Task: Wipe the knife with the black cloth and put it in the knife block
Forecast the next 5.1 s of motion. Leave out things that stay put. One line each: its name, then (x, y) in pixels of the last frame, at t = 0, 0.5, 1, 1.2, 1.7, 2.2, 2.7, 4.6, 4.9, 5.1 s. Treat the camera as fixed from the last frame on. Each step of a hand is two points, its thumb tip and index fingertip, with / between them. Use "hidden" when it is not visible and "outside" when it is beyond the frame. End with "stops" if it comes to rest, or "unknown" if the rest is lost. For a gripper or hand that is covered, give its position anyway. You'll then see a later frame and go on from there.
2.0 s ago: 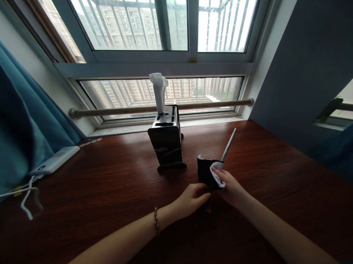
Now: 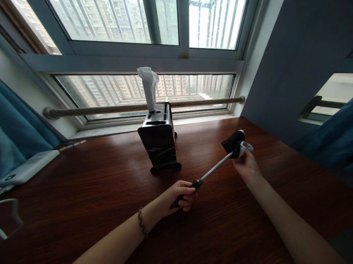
black-handled knife-sharpening steel: (207, 175) (206, 173) (210, 176) (205, 172) (202, 168) (189, 164) (193, 163) hidden (109, 26) (116, 36)
black cloth with white lining: (236, 144) (217, 156) (240, 148) (216, 159) (210, 170) (201, 182) (198, 182) (214, 172) stops
left hand: (196, 191)/(196, 196) (197, 191)/(199, 194) (199, 199)/(199, 198) (197, 194)/(197, 196) (197, 190)/(195, 193) (190, 179)/(190, 184) (191, 182)/(193, 187) unknown
right hand: (241, 143)/(241, 143) (220, 155)/(222, 153) (241, 146)/(243, 144) (219, 157)/(220, 156) (210, 165)/(210, 165) (202, 178)/(201, 175) (202, 180)/(200, 175) (217, 167)/(217, 165) stops

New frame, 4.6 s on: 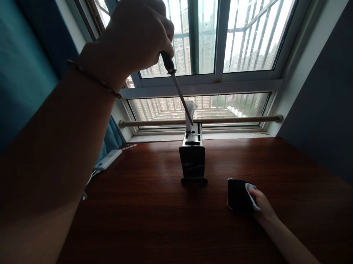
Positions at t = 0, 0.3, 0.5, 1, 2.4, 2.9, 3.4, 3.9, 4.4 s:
black-handled knife-sharpening steel: hidden (178, 87) (180, 91) (181, 90) (199, 97) (194, 102) (193, 126) (193, 131) (193, 133)

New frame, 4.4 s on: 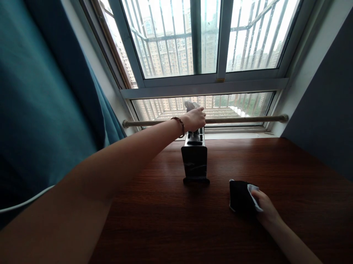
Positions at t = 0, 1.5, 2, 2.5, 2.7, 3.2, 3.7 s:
black-handled knife-sharpening steel: (195, 133) (316, 124) stops
black cloth with white lining: (244, 197) (204, 160) (213, 158) (305, 162) (329, 167) outside hidden
black knife block: (195, 157) (193, 155) (201, 155) (271, 158) (287, 160) (303, 161) (307, 162)
right hand: (248, 193)/(248, 192) (203, 156)/(204, 154) (213, 154)/(214, 153) (306, 158)/(300, 157) (331, 160)/(322, 158) outside/(349, 164) unknown

